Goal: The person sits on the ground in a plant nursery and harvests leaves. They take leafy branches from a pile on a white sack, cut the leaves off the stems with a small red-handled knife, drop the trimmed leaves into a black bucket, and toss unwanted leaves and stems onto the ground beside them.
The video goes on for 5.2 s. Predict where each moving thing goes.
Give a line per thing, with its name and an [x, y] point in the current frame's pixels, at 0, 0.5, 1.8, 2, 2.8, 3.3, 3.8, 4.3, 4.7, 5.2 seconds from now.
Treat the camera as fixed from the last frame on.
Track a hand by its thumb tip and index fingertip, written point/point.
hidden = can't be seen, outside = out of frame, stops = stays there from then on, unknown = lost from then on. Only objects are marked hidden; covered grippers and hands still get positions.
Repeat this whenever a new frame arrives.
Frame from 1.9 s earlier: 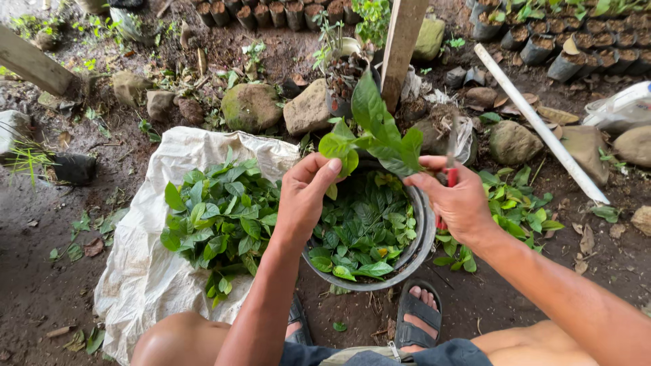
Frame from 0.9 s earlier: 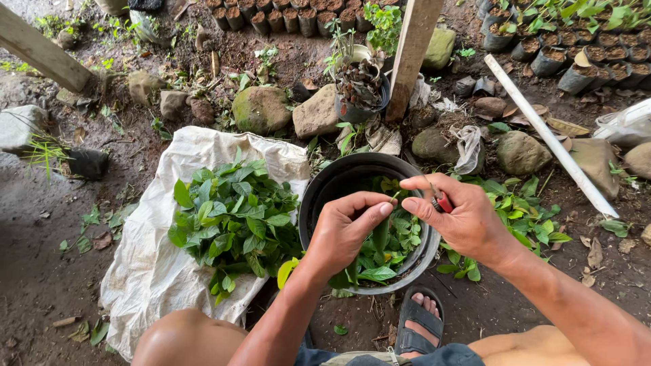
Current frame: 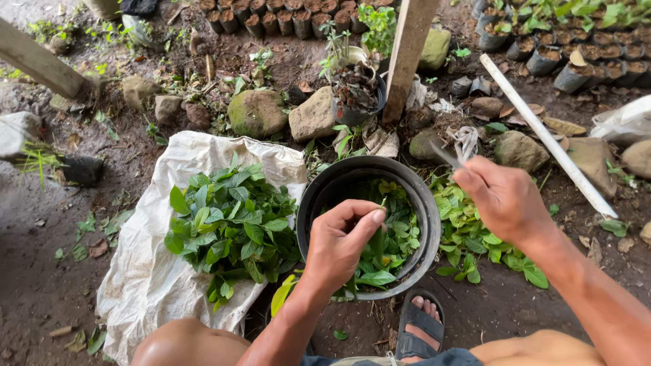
small red-handled knife: [454, 163] [408, 221] [441, 200] [431, 205] [372, 228] [429, 188] [541, 180] [508, 177] [500, 181] [426, 209]
leafy green sprig: [374, 244] [387, 260] [308, 210] [311, 207] [323, 196] [350, 190] hidden hidden hidden hidden
left hand: [380, 216]/[385, 216] [391, 224]/[399, 219] [282, 166]/[277, 162] [282, 166]/[279, 164] [296, 169]/[291, 169] [291, 175]/[291, 174] [271, 178]/[268, 176] [350, 240]/[351, 239] [372, 232]/[370, 231] [389, 221]/[380, 197]
right hand: [451, 182]/[454, 189] [400, 237]/[415, 213] [412, 211]/[416, 212] [403, 216]/[405, 215] [367, 237]/[370, 224] [409, 187]/[409, 188] [510, 176]/[517, 184] [479, 182]/[487, 176] [473, 188]/[480, 181] [403, 223]/[407, 215]

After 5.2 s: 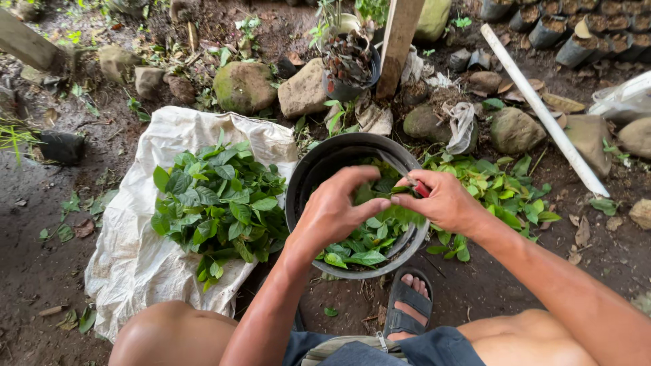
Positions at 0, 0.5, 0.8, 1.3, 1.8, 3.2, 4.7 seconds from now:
small red-handled knife: [418, 187] [422, 174] [453, 152] [405, 196] [438, 173] [446, 195] [451, 191]
leafy green sprig: [387, 201] [390, 197] [388, 215] [388, 255] [395, 245] [387, 247] [345, 183]
left hand: [379, 200]/[370, 174] [370, 178]/[369, 170] [375, 184]/[377, 177] [393, 203]/[401, 198] [397, 203]/[398, 199] [404, 209]/[410, 212] [295, 151]/[297, 151]
right hand: [395, 201]/[398, 193] [394, 193]/[396, 187] [427, 170]/[418, 159] [399, 212]/[410, 193] [442, 187]/[433, 181] [418, 209]/[412, 203] [419, 200]/[422, 195]

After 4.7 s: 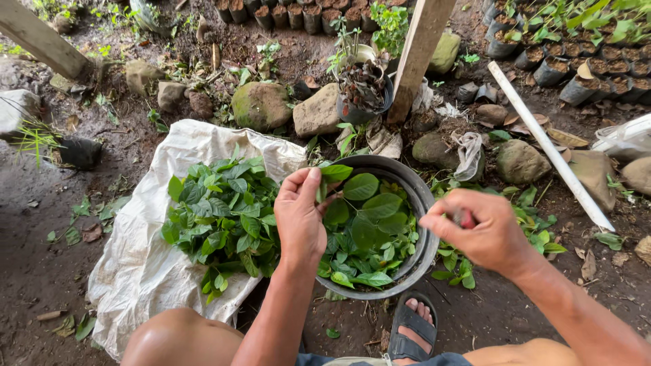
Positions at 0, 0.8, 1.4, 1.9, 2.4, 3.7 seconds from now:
small red-handled knife: [461, 218] [430, 212] [465, 203] [439, 207] [411, 211] [427, 227]
leafy green sprig: [358, 203] [300, 193] hidden hidden hidden hidden
leafy green sprig: hidden hidden hidden [375, 209] [383, 215] [394, 225]
left hand: [312, 171]/[314, 170] [244, 169]/[245, 167] [364, 260]/[361, 243] [346, 185]/[355, 186] [354, 191]/[358, 189] [388, 206]/[390, 202]
right hand: [430, 224]/[433, 219] [407, 214]/[407, 206] [435, 206]/[436, 201] [412, 219]/[411, 211] [388, 221]/[392, 216] [404, 233]/[401, 222]

